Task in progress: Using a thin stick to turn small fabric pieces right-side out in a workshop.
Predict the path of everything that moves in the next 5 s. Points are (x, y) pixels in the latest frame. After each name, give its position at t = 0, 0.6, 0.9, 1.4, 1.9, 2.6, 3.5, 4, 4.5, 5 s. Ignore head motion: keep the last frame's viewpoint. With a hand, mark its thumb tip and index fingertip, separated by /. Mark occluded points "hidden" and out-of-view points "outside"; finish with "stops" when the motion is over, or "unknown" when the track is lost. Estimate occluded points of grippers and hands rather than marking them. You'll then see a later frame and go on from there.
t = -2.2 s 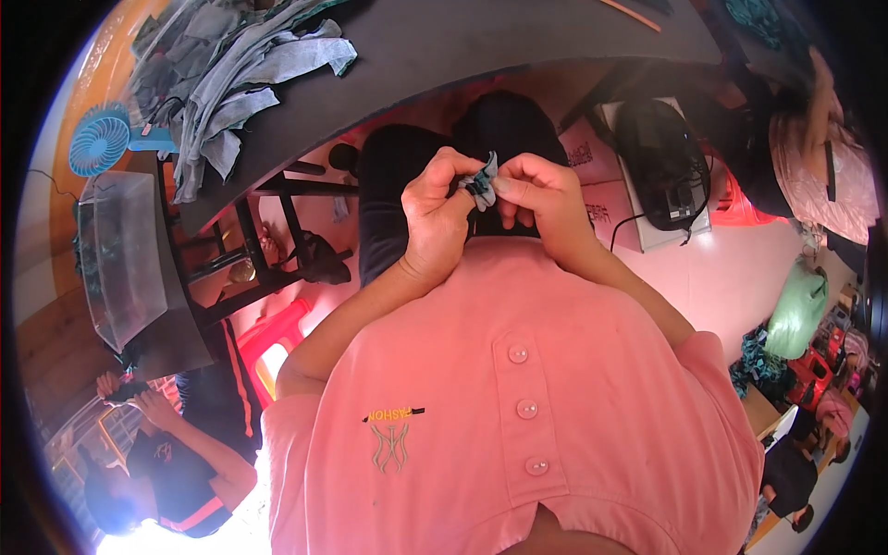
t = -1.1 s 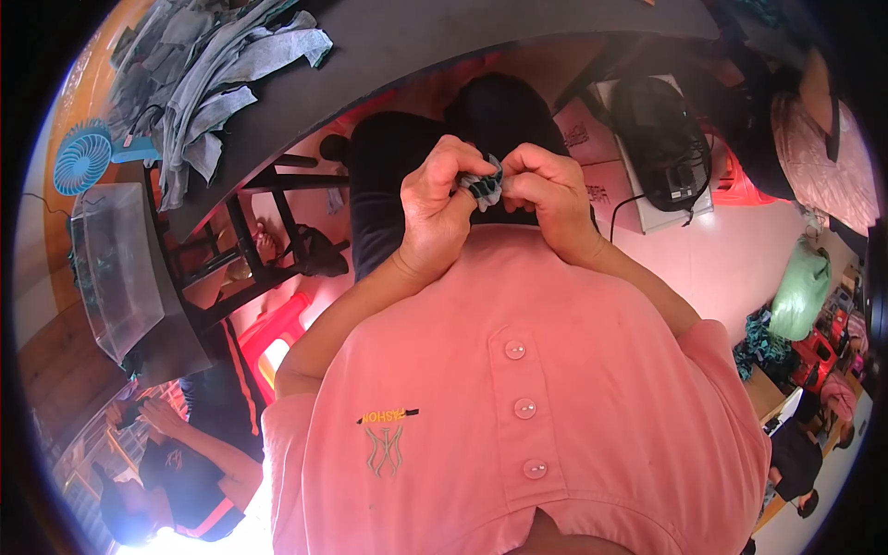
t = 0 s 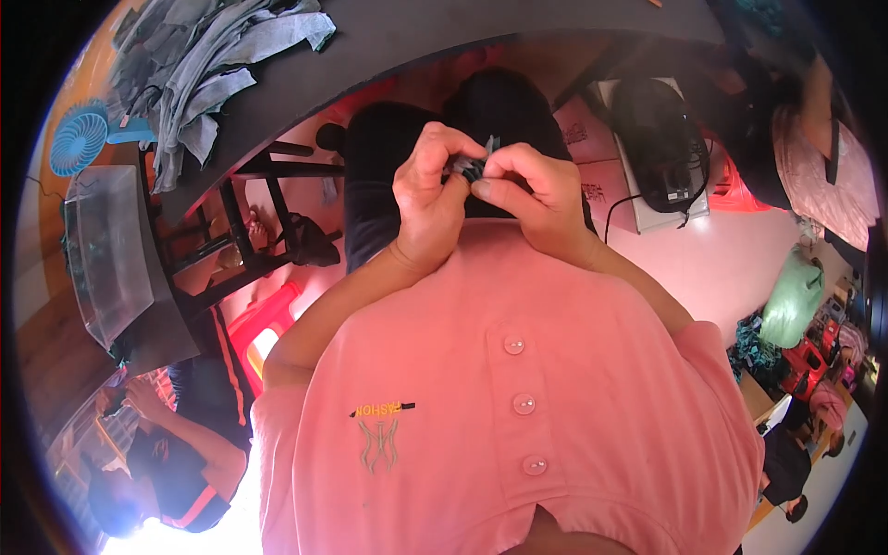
teal velvet fabric strip: (475, 166) (462, 167) (467, 173) (477, 187) (473, 172) (464, 151) (456, 146) (468, 143) (462, 130) (466, 118)
left hand: (458, 174)/(478, 159) (458, 171)/(473, 154) (464, 171)/(474, 158) (477, 179)/(484, 170) (475, 165)/(488, 155) (459, 153)/(476, 134) (447, 151)/(462, 138) (458, 146)/(473, 132) (457, 131)/(465, 124) (461, 122)/(470, 112)
right hand: (482, 189)/(496, 179) (503, 164)/(493, 145) (494, 166)/(487, 153) (503, 166)/(498, 169) (498, 153)/(484, 162) (483, 132)/(485, 163) (481, 144)/(478, 131) (488, 142)/(484, 139) (481, 150)/(475, 123) (468, 145)/(460, 92)

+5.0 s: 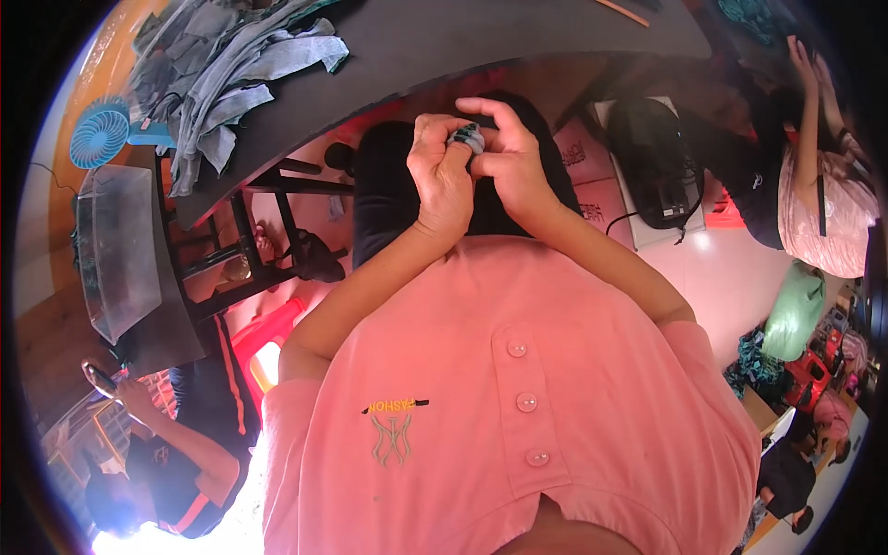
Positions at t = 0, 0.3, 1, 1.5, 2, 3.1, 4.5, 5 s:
teal velvet fabric strip: (468, 139) (467, 167) (477, 193) (480, 183) (490, 198) (471, 200) (486, 192) (513, 214)
left hand: (463, 143)/(471, 133) (461, 173)/(470, 172) (469, 208)/(476, 204) (476, 182)/(479, 187) (484, 198)/(491, 204) (480, 219)/(476, 219) (481, 194)/(488, 200) (507, 253)/(512, 254)
right hand: (469, 164)/(462, 114) (486, 169)/(478, 143) (492, 206)/(476, 178) (487, 200)/(486, 170) (507, 201)/(500, 186) (483, 181)/(479, 182) (499, 173)/(488, 173) (477, 195)/(494, 176)

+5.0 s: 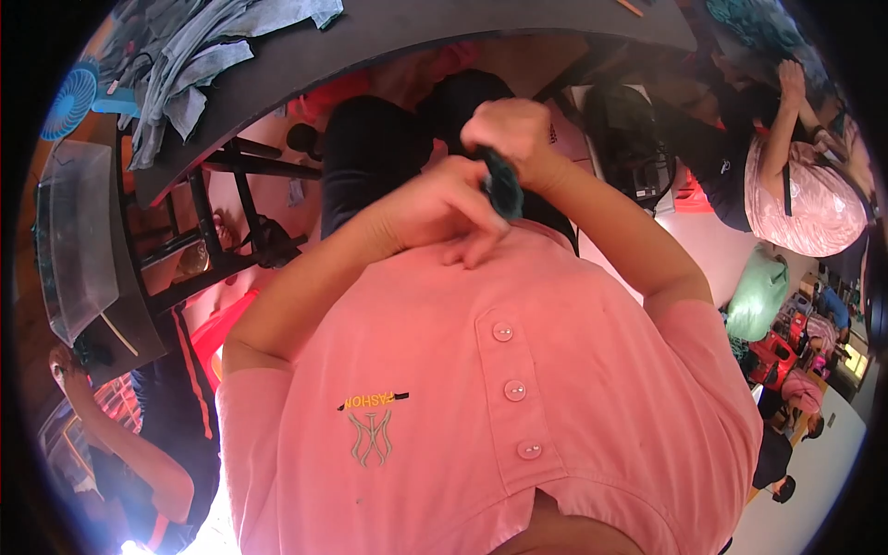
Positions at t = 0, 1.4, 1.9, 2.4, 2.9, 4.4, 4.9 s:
teal velvet fabric strip: (501, 183) (443, 134) (473, 161) (439, 118) (474, 147) (481, 163) (463, 144)
left hand: (498, 222)/(502, 224) (425, 121)/(479, 155) (456, 161)/(486, 216) (407, 102)/(475, 138) (444, 128)/(511, 187) (475, 176)/(505, 220) (446, 144)/(495, 196)
right hand: (462, 165)/(479, 146) (494, 135)/(480, 123) (498, 150)/(492, 148) (533, 141)/(515, 124) (510, 136)/(506, 126) (506, 149)/(504, 152) (507, 145)/(508, 131)

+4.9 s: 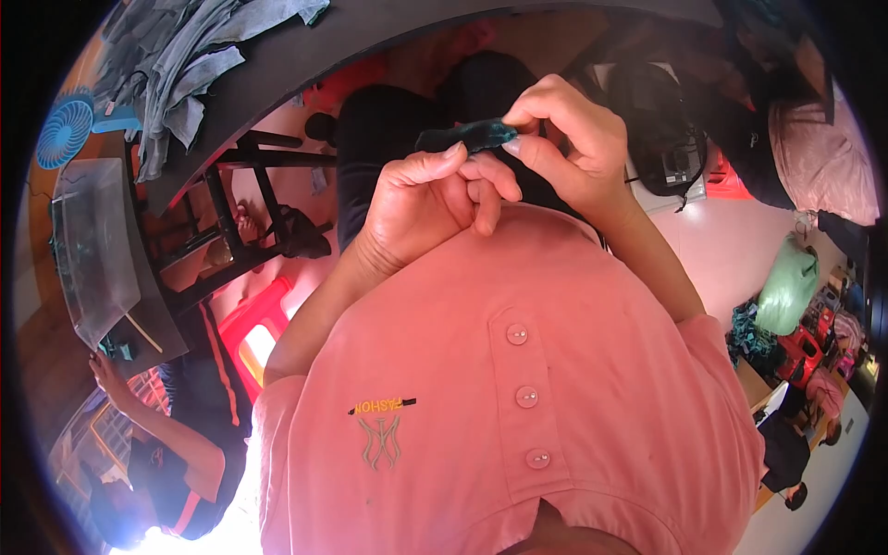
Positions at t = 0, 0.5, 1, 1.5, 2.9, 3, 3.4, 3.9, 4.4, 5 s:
teal velvet fabric strip: (472, 136) (472, 139) (455, 134) (509, 171) (599, 116) (594, 112) (583, 139) (633, 114) (584, 128) (556, 132)
left hand: (452, 137)/(508, 191) (469, 141)/(511, 195) (446, 134)/(475, 155) (495, 226)/(514, 208) (604, 78)/(600, 46) (598, 80)/(593, 57) (587, 90)/(579, 75) (570, 151)/(566, 148) (508, 125)/(513, 114) (537, 140)/(551, 125)
right hand: (521, 134)/(519, 120) (539, 142)/(540, 135) (514, 135)/(517, 163) (563, 161)/(578, 181) (587, 115)/(599, 107) (595, 115)/(611, 102) (618, 90)/(625, 92) (713, 64)/(703, 59) (665, 134)/(673, 124) (571, 139)/(581, 120)

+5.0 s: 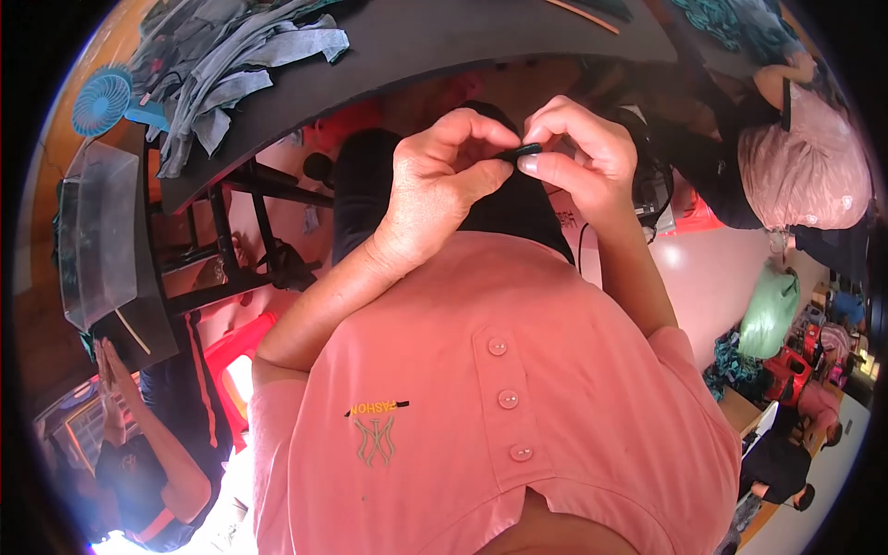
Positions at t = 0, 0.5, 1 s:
teal velvet fabric strip: (519, 157) (516, 179) (527, 151)
left hand: (504, 164)/(515, 151) (486, 168)/(503, 159) (522, 168)/(530, 153)
right hand: (533, 162)/(539, 145) (535, 170)/(544, 159) (543, 132)/(548, 117)

